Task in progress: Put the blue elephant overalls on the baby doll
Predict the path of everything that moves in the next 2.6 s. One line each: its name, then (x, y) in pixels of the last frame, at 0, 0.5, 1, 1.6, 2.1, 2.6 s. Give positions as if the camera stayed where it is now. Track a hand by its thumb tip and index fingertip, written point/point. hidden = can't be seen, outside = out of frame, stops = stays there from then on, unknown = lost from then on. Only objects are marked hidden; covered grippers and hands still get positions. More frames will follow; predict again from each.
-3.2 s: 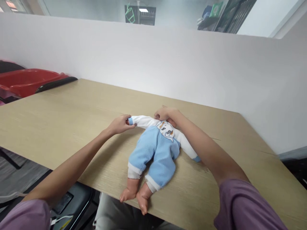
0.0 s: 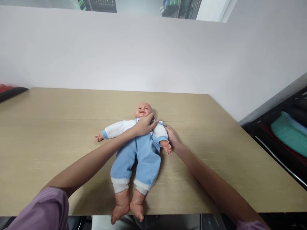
baby doll in white clothes: (139, 144) (141, 146) (139, 145) (146, 140) (149, 138) (150, 137)
blue elephant overalls: (137, 155) (138, 157) (138, 154) (146, 149) (150, 146) (150, 145)
left hand: (158, 122)/(155, 123) (155, 121)/(156, 119) (148, 121)/(153, 117) (129, 130)/(129, 129) (135, 129)/(131, 131) (139, 124)/(138, 121)

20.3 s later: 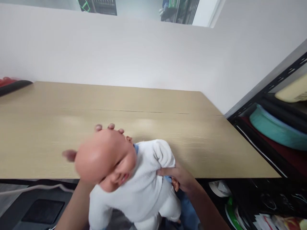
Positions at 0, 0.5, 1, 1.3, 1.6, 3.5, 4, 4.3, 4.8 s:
baby doll in white clothes: (137, 195) (138, 154) (144, 135) (143, 124) (145, 124) (145, 122) stops
blue elephant overalls: (187, 211) (187, 211) (187, 211) (187, 211) (187, 211) hidden (173, 202) (159, 199) (155, 183)
left hand: (63, 147)/(101, 128) (111, 96)/(126, 98) (134, 89)/(145, 96) (135, 86)/(144, 92) (141, 89)/(148, 96) outside (156, 218)/(149, 180) (149, 180)/(146, 165) (141, 163)/(140, 164)

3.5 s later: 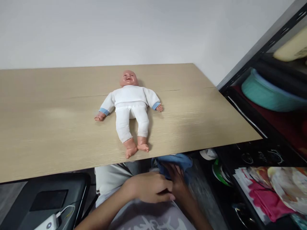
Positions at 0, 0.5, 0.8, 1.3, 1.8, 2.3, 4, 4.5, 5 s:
blue elephant overalls: hidden (168, 172) (154, 174) (150, 161) (159, 166) (159, 170) (139, 153) (144, 159) (141, 150)
left hand: (176, 203)/(169, 200) (148, 194)/(137, 164) (133, 165)/(132, 150) (125, 150)/(125, 151) (118, 158)/(121, 155) (133, 166)/(132, 159) (115, 149)/(119, 140) (118, 133)/(123, 135) (116, 133)/(124, 134)

